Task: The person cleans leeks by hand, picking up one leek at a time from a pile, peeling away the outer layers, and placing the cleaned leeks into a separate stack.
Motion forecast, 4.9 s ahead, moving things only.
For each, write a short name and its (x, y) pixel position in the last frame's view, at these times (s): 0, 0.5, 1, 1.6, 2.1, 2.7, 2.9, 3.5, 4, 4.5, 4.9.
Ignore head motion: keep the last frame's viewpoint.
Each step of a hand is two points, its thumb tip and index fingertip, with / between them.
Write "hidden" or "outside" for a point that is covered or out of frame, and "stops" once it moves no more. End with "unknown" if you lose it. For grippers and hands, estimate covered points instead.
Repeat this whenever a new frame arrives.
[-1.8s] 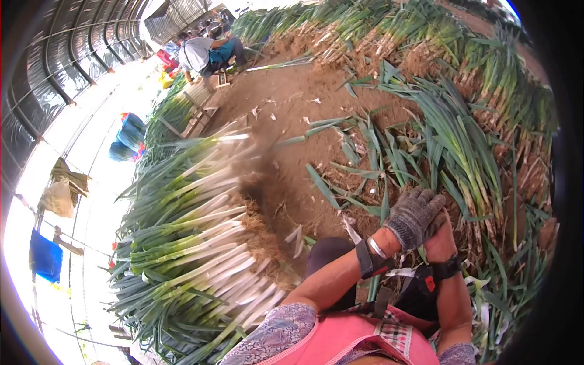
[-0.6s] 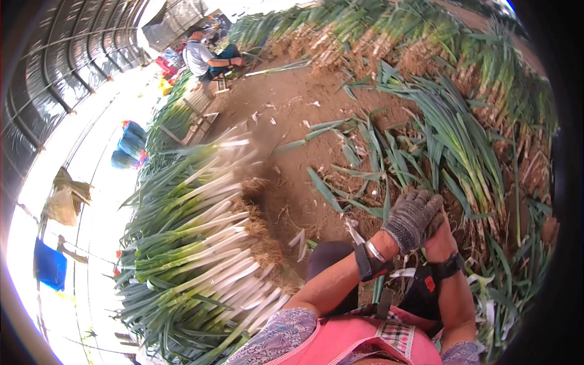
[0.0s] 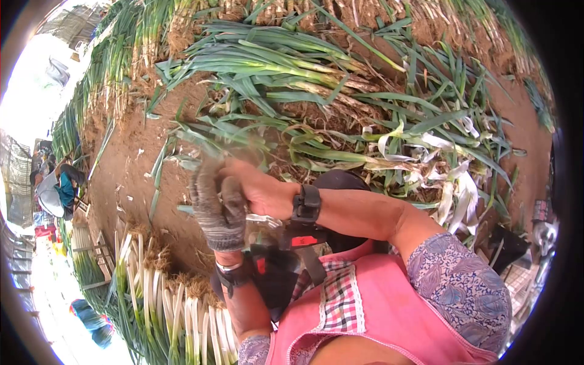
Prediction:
large leek with green leaves: (287, 73) (287, 73) (289, 71) (290, 127) (257, 135) (218, 173) (220, 176) (209, 173) (206, 177) (200, 183) (218, 165)
left hand: (227, 179)/(212, 162) (209, 179)/(204, 170) (224, 169)/(213, 159) (231, 180)/(215, 163) (255, 196)/(244, 179) (208, 182)/(213, 180) (208, 178)/(209, 176) (159, 209)/(163, 198) (182, 186)/(197, 180) (188, 184)/(200, 182) (177, 195)/(187, 186)
right hand: (215, 175)/(210, 179) (337, 70)/(334, 69) (323, 83)/(321, 71) (327, 133)/(325, 121) (303, 143)/(304, 129) (279, 175)/(281, 154) (313, 157)/(314, 147) (440, 110)/(442, 103) (234, 145)/(205, 144) (248, 155)/(224, 149) (331, 97)/(320, 87)

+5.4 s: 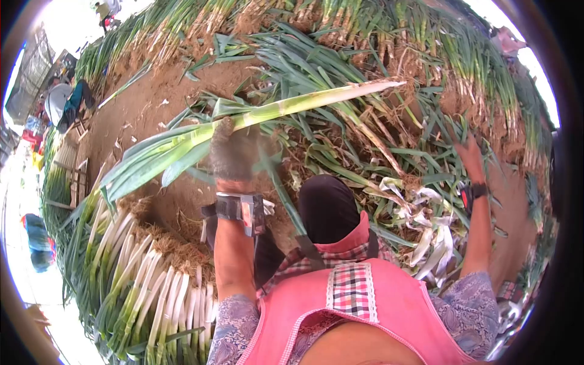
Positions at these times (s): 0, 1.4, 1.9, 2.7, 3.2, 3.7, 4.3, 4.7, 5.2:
large leek with green leaves: (255, 115) (249, 138) (229, 135) (261, 131) (242, 126) (250, 124) (256, 108) (256, 109) (255, 119)
left hand: (226, 122)/(227, 113) (243, 149)/(237, 115) (216, 142)/(215, 116) (276, 145)/(271, 121) (259, 127)/(257, 120) (227, 119)/(230, 112) (238, 114)/(248, 103) (243, 122)/(247, 103) (232, 124)/(242, 111)
right hand: (458, 146)/(465, 133) (359, 89)/(351, 95) (470, 155)/(475, 148) (291, 155)/(274, 123) (390, 126)/(390, 115) (456, 137)/(461, 140) (306, 107)/(301, 98) (313, 106)/(312, 103) (307, 127)/(313, 125)

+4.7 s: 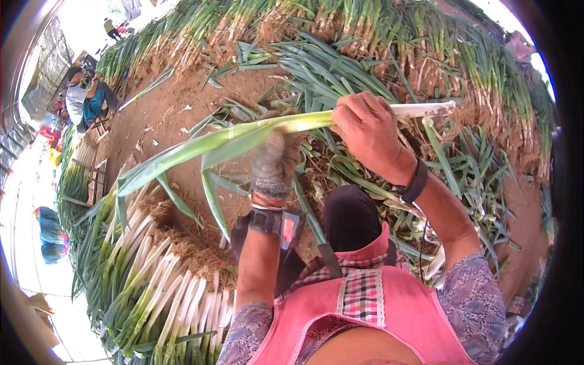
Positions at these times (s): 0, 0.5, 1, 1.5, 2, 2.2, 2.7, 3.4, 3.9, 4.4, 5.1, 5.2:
large leek with green leaves: (287, 124) (286, 134) (273, 149) (266, 143) (236, 148) (252, 139) (270, 128) (251, 129) (271, 129) (254, 141) (239, 140) (242, 139)
left hand: (275, 136)/(278, 117) (264, 138)/(272, 124) (214, 140)/(223, 142) (199, 146)/(205, 146) (199, 141)/(210, 142) (230, 132)/(242, 131) (273, 139)/(275, 113) (272, 142)/(267, 124) (281, 128)/(273, 122) (248, 129)/(255, 127) (269, 137)/(259, 122) (273, 137)/(261, 121)
right hand: (343, 123)/(343, 120) (337, 144)/(343, 142) (487, 152)/(490, 150) (453, 177)/(454, 169) (469, 196)/(472, 185) (483, 143)/(484, 135) (307, 146)/(304, 119) (288, 152)/(289, 126) (391, 142)/(391, 126) (474, 159)/(474, 155) (328, 157)/(331, 153) (328, 157)/(330, 154)

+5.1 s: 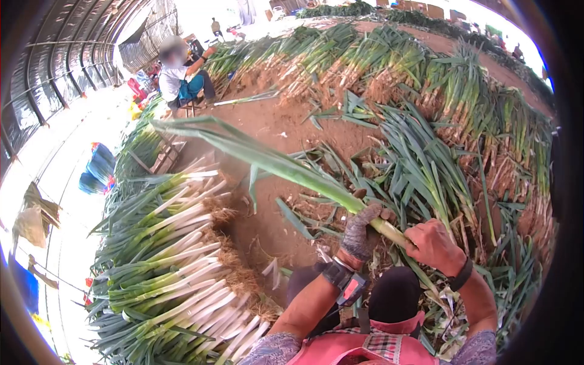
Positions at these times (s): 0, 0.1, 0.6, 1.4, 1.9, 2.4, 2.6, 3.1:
large leek with green leaves: (347, 201) (348, 200) (356, 205) (374, 213) (374, 219) (383, 216) (358, 211) (370, 217)
left hand: (376, 211)/(367, 191) (379, 212)/(369, 191) (386, 214)/(373, 190) (375, 208)/(366, 185) (335, 191)/(337, 189) (362, 196)/(367, 199) (352, 192)/(353, 194) (356, 199)/(353, 200)
right hand: (411, 242)/(414, 240) (410, 242)/(413, 241) (418, 231)/(417, 228) (442, 212)/(440, 212) unknown

